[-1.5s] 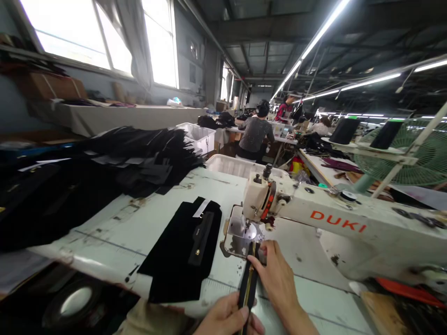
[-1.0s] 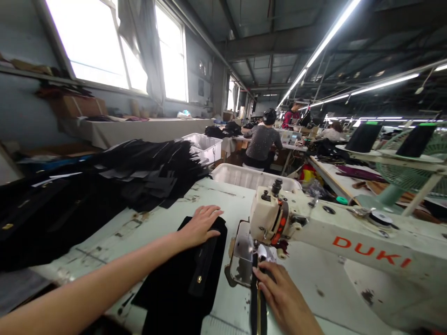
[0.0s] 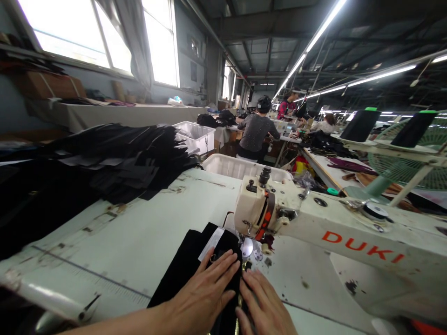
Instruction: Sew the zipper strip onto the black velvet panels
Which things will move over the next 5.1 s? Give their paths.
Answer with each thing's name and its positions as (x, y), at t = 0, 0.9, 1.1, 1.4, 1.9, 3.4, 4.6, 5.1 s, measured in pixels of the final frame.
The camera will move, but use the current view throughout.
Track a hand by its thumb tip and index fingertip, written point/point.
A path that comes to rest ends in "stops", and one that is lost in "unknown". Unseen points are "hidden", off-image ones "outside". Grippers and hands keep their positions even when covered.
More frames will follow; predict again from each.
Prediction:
black zipper strip with gold teeth: (240, 302) (243, 291) (243, 290) (242, 288) (243, 285) (241, 324) hidden (244, 291)
black velvet panel with leather tab: (196, 284) (202, 271) (201, 270) (201, 269) (204, 270) (193, 292) (194, 290) (197, 276)
left hand: (232, 292)/(248, 266) (230, 280)/(246, 256) (232, 276)/(245, 252) (232, 276)/(246, 252) (238, 277)/(246, 250) outside outside unknown
right hand: (239, 303)/(239, 281) (251, 272)/(243, 254) (250, 267)/(242, 249) (247, 266)/(241, 249) (248, 268)/(242, 252) outside unknown

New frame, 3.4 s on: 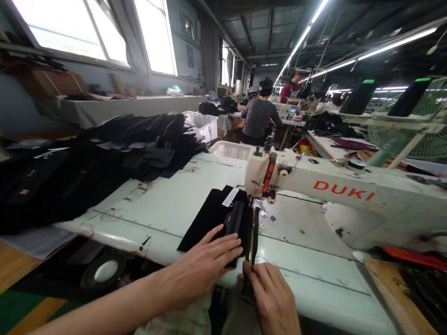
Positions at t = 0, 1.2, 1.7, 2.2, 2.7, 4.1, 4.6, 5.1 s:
black zipper strip with gold teeth: (252, 247) hidden (254, 235) (253, 229) (250, 229) (251, 221) (251, 211) (251, 208)
black velvet panel with leather tab: (217, 228) (216, 229) (217, 221) (219, 213) (219, 213) (222, 202) (225, 194) (225, 190)
left hand: (228, 258)/(247, 250) (236, 288)/(255, 262) unknown

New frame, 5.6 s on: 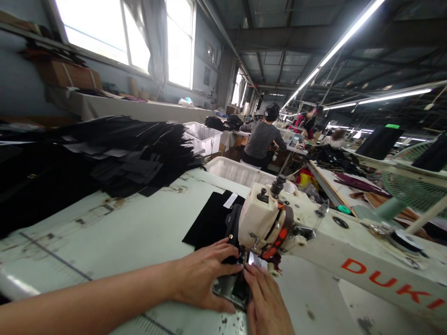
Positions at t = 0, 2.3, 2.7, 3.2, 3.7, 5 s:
black zipper strip with gold teeth: (244, 261) (229, 303) (237, 320) (235, 321) (236, 315) (240, 305)
black velvet panel with leather tab: (213, 230) (277, 312) (284, 332) (285, 334) (287, 334) outside
plain black velvet panel: hidden (160, 290) (186, 303) (177, 309) (165, 303) (157, 307)
left hand: (234, 322)/(250, 270) outside/(180, 331) outside/(228, 324) (218, 290)/(233, 271) (215, 288)/(234, 267) (211, 287)/(196, 266)
right hand: (258, 304)/(243, 271) (249, 316)/(239, 301) (254, 324)/(241, 313) (261, 313)/(240, 286) (252, 313)/(233, 294) (205, 313)/(199, 304)

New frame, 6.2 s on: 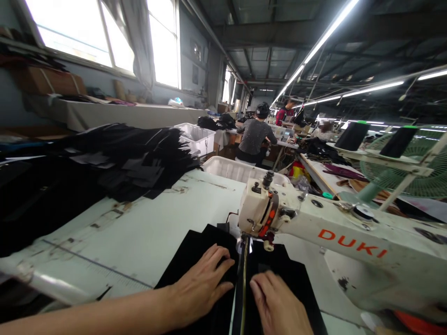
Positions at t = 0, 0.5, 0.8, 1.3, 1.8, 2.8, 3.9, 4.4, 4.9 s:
black zipper strip with gold teeth: (243, 287) (242, 286) (243, 278) (242, 275) (243, 274) (243, 269) (245, 286) (249, 279) (241, 294)
black velvet panel with leather tab: (283, 290) (278, 285) (279, 279) (278, 273) (276, 274) (275, 267) (296, 324) (301, 330) outside
plain black velvet panel: (197, 279) (204, 275) (201, 273) (202, 269) (202, 268) (207, 260) (200, 283) (197, 288) (195, 294)
left hand: (228, 286)/(236, 265) (229, 281)/(241, 260) (230, 288)/(242, 263) (233, 285)/(246, 263) (233, 285)/(246, 262) (233, 268)/(249, 251) outside/(239, 304) (200, 307)/(226, 285) outside/(236, 328)
right hand: (252, 282)/(244, 275) (251, 279)/(240, 267) (248, 281)/(240, 266) (249, 280)/(242, 267) (247, 282)/(242, 268) (249, 266)/(244, 249) outside/(242, 296) (255, 310)/(249, 316) outside/(241, 323)

